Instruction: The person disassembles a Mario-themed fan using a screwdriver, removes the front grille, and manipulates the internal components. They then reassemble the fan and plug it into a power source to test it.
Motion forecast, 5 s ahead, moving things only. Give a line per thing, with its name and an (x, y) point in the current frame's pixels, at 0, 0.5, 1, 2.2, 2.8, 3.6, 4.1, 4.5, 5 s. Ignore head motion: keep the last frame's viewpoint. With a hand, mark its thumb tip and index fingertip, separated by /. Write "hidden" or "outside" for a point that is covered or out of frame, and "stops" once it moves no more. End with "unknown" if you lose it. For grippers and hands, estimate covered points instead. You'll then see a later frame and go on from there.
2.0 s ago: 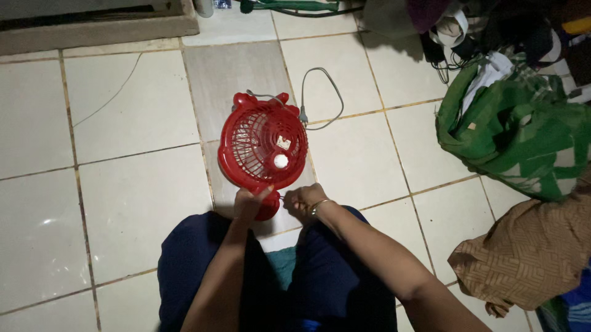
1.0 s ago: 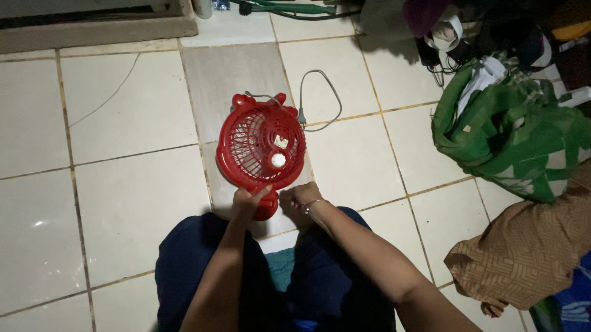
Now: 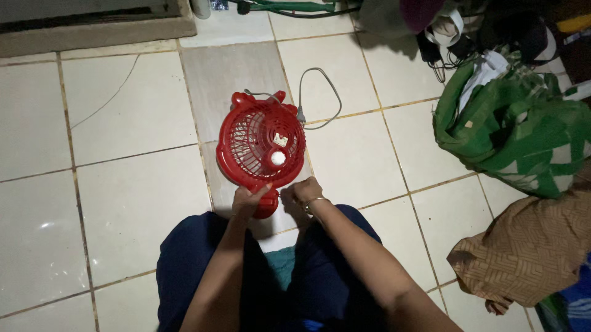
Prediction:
right hand: (293, 183)/(299, 189) (288, 208)/(291, 209) (288, 191)/(294, 189) (286, 192)/(291, 190) (291, 212)/(290, 204) (288, 190)/(293, 197) (291, 206)/(292, 204) (291, 192)/(296, 192) (288, 204)/(290, 201)

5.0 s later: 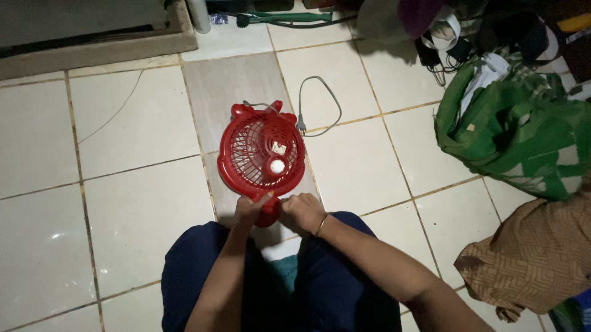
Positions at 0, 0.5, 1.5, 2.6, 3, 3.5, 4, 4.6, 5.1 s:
red and yellow screwdriver: (284, 201) (285, 198) (314, 187) hidden hidden hidden hidden (306, 210) (333, 182)
left hand: (270, 194)/(264, 191) (269, 194)/(263, 191) (283, 190)/(284, 196) (282, 188)/(283, 189) (279, 189)/(275, 188) (277, 187)/(279, 193) (278, 191)/(274, 191) (267, 193)/(264, 188) (266, 203)/(258, 195)
right hand: (288, 210)/(290, 206) (291, 191)/(296, 196) (319, 194)/(315, 186) (296, 209)/(303, 202) (299, 196)/(308, 201) (287, 208)/(291, 203) (291, 198)/(303, 200) (313, 205)/(317, 213) (334, 183)/(333, 183)

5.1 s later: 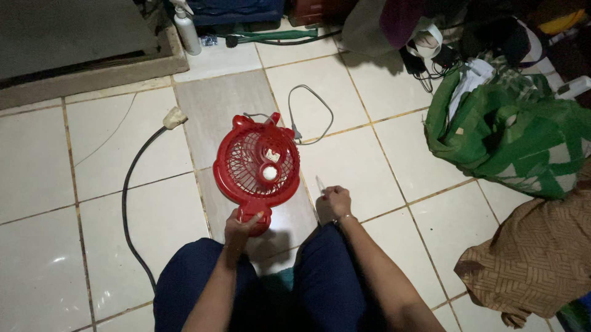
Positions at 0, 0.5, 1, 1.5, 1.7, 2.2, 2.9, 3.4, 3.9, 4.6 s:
red Mario fan: (257, 169) (253, 164) (259, 144) (242, 164) (236, 168) (239, 171) (246, 177) (267, 169) (274, 154) (291, 130)
red and yellow screwdriver: (324, 191) (346, 193) (335, 190) hidden hidden hidden (335, 194) stops
gray plug with cord: (295, 132) (295, 132) (295, 132) (295, 132) (298, 135) (303, 138) (298, 27) (258, 73) (246, 97) (203, 126)
left hand: (259, 214)/(252, 207) (243, 197)/(221, 188) (259, 160)/(249, 153) (215, 203)/(198, 192) (208, 203)/(200, 198) (202, 209)/(193, 188) (215, 191)/(201, 181) (280, 159)/(259, 145) (295, 147)/(277, 131) (245, 170)/(247, 158)
right hand: (327, 192)/(326, 192) (348, 202)/(349, 199) (340, 199)/(337, 196) (310, 147)/(311, 147) (297, 142)/(295, 135) (295, 145)/(296, 138) (287, 11)/(295, 12) (250, 70)/(245, 62) (246, 91)/(239, 88) (210, 121)/(200, 109)

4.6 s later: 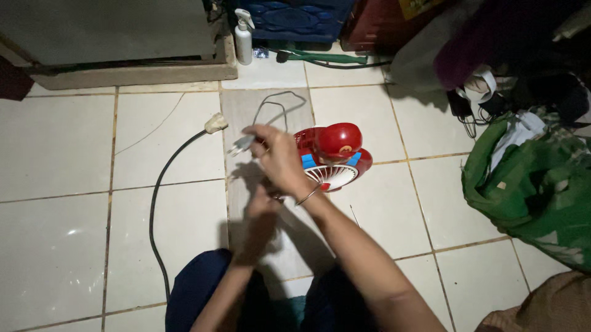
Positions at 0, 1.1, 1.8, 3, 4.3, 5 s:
red Mario fan: (328, 159) (327, 161) (332, 147) (329, 142) stops
gray plug with cord: (243, 144) (234, 147) (194, 124) (233, 121) (220, 160) (220, 166)
cream extension socket with black cable: (216, 124) (216, 124) (216, 124) (218, 123) (214, 172) (217, 175)
left hand: (275, 192)/(278, 180) (246, 138)/(256, 129) (215, 119)/(221, 119) (221, 132)/(210, 123) (210, 185)/(213, 169) (212, 186)/(218, 172)
right hand: (251, 144)/(244, 131) (325, 146)/(338, 115) (329, 116)/(352, 97) (243, 130)/(242, 134) (238, 164)/(234, 159) (235, 169)/(231, 164)

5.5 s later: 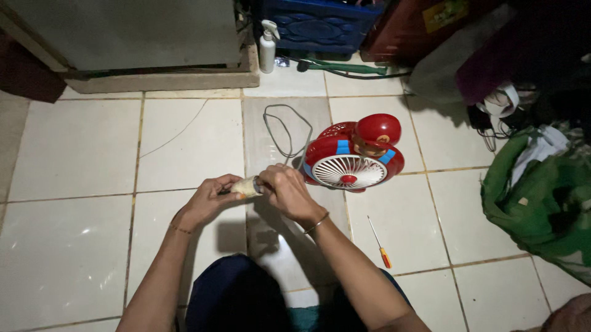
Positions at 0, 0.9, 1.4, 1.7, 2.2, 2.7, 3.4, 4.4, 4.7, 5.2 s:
red Mario fan: (354, 155) (354, 155) (354, 155) (355, 157) (330, 175) (326, 176) (327, 170) (325, 167) (326, 164) (332, 156)
gray plug with cord: (260, 185) (245, 182) stops
cream extension socket with black cable: (246, 188) (231, 187) stops
left hand: (242, 198)/(247, 186) (230, 194)/(221, 187) (309, 163)/(295, 136) (335, 155)/(331, 137) (313, 143)/(306, 135) (306, 144)/(300, 137) (301, 149)/(297, 143) (303, 155)/(301, 145) (304, 155)/(303, 140) (307, 164)/(308, 131)
right hand: (271, 186)/(262, 183) (363, 149)/(373, 129) (392, 157)/(414, 129) (386, 161)/(394, 145) (369, 159)/(370, 150) (369, 162)/(369, 151) (370, 161)/(372, 146) (363, 180)/(369, 159) (364, 179)/(372, 159) (370, 171)/(376, 145)

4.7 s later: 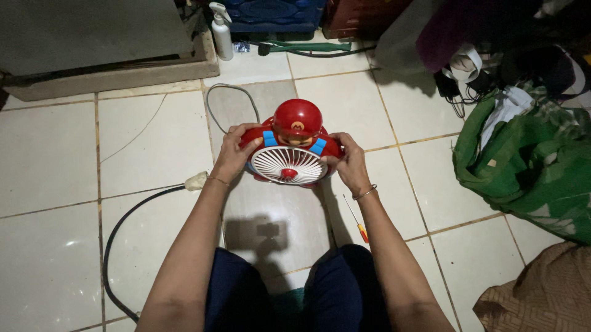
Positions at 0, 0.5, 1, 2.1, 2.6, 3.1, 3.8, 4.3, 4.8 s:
red and yellow screwdriver: (359, 224) (359, 224) (359, 224) (359, 224) (356, 228) (345, 207) (319, 217) (319, 214) (325, 214)
left hand: (261, 141)/(259, 127) (267, 151)/(263, 116) (261, 154)/(257, 114) (271, 247)/(267, 235) (268, 244)/(263, 230) (269, 240)/(262, 227) (271, 237)/(260, 223) (275, 245)/(262, 225) (269, 245)/(258, 225)
right hand: (323, 159)/(329, 138) (330, 151)/(331, 124) (349, 218)/(346, 199) (344, 220)/(353, 213) (357, 225)/(369, 224) (341, 209)/(347, 210) (315, 217)/(313, 217) (319, 213)/(318, 215) (321, 218)/(322, 217)

